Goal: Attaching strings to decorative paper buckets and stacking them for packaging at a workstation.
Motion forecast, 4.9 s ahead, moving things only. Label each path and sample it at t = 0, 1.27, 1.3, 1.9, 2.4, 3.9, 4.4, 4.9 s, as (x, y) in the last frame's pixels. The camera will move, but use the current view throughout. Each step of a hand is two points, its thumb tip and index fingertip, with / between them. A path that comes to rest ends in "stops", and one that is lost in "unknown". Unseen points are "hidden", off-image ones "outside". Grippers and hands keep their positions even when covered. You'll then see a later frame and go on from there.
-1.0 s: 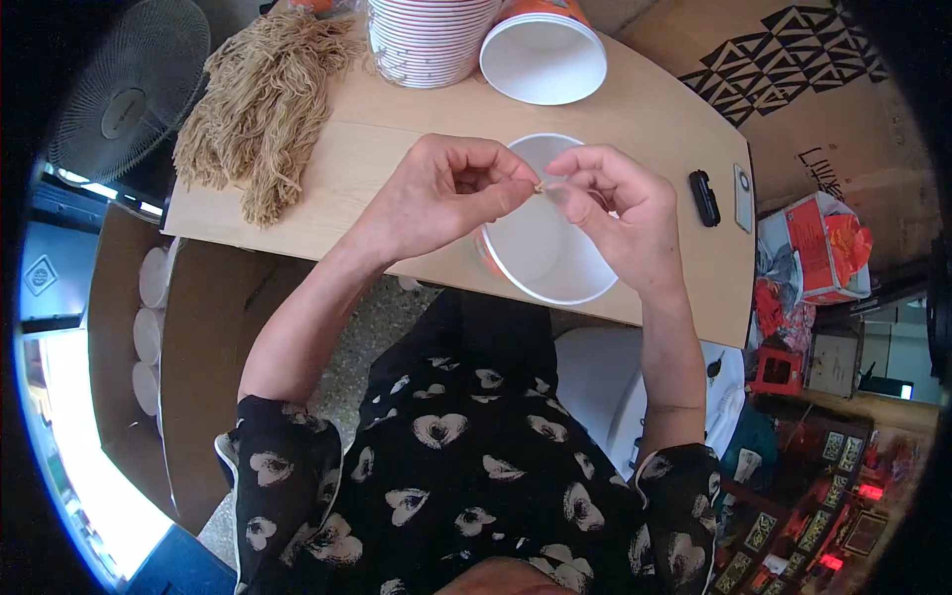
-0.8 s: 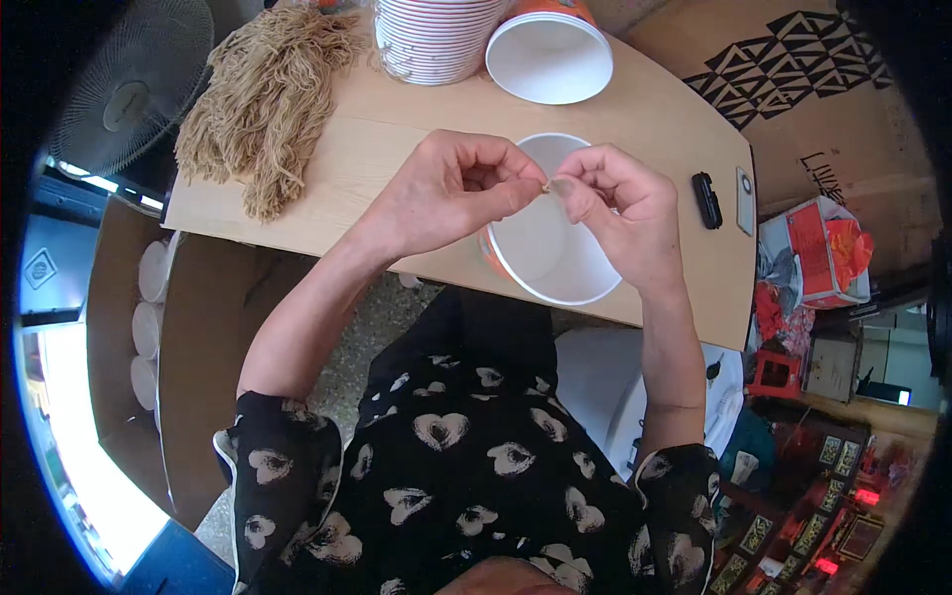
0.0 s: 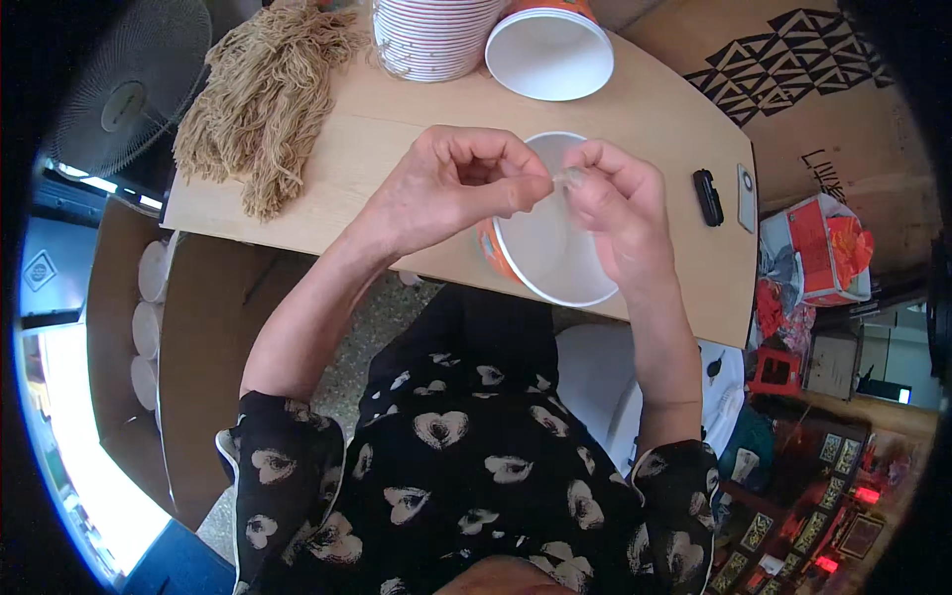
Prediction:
orange Halloween paper bucket: (552, 229) (552, 229) (552, 229) (552, 229) (550, 224) outside hidden hidden
tan twine string: (562, 178) (592, 154) (595, 155) (699, 191) hidden hidden hidden hidden
left hand: (537, 195)/(540, 191) (499, 189)/(504, 183) (500, 191)/(506, 183) (514, 222)/(508, 190) (504, 162)/(498, 156) (343, 97)/(222, 11) unknown
right hand: (577, 178)/(564, 175) (671, 144)/(658, 132) (674, 146)/(662, 134) (718, 182)/(709, 167) (614, 174)/(608, 165) outside unknown

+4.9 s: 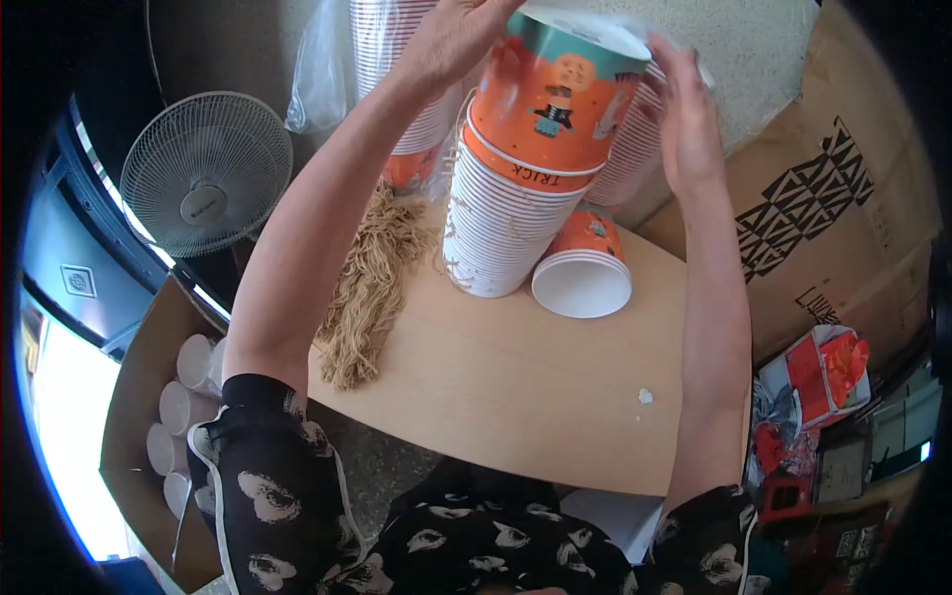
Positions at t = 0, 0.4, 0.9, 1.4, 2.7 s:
orange Halloween paper bucket: (558, 92) (548, 107) (554, 134) stops
orange Halloween paper bucket: (582, 277) (582, 277) (582, 277) (583, 277) (578, 385)
left hand: outside (513, 30)/(510, 19) (450, 201)/(443, 179) (594, 261)/(597, 251) (578, 335)/(577, 325)
right hand: (678, 57)/(647, 42) (637, 65)/(615, 58) (634, 199)/(638, 172) (628, 277)/(631, 275) (636, 385)/(641, 393)

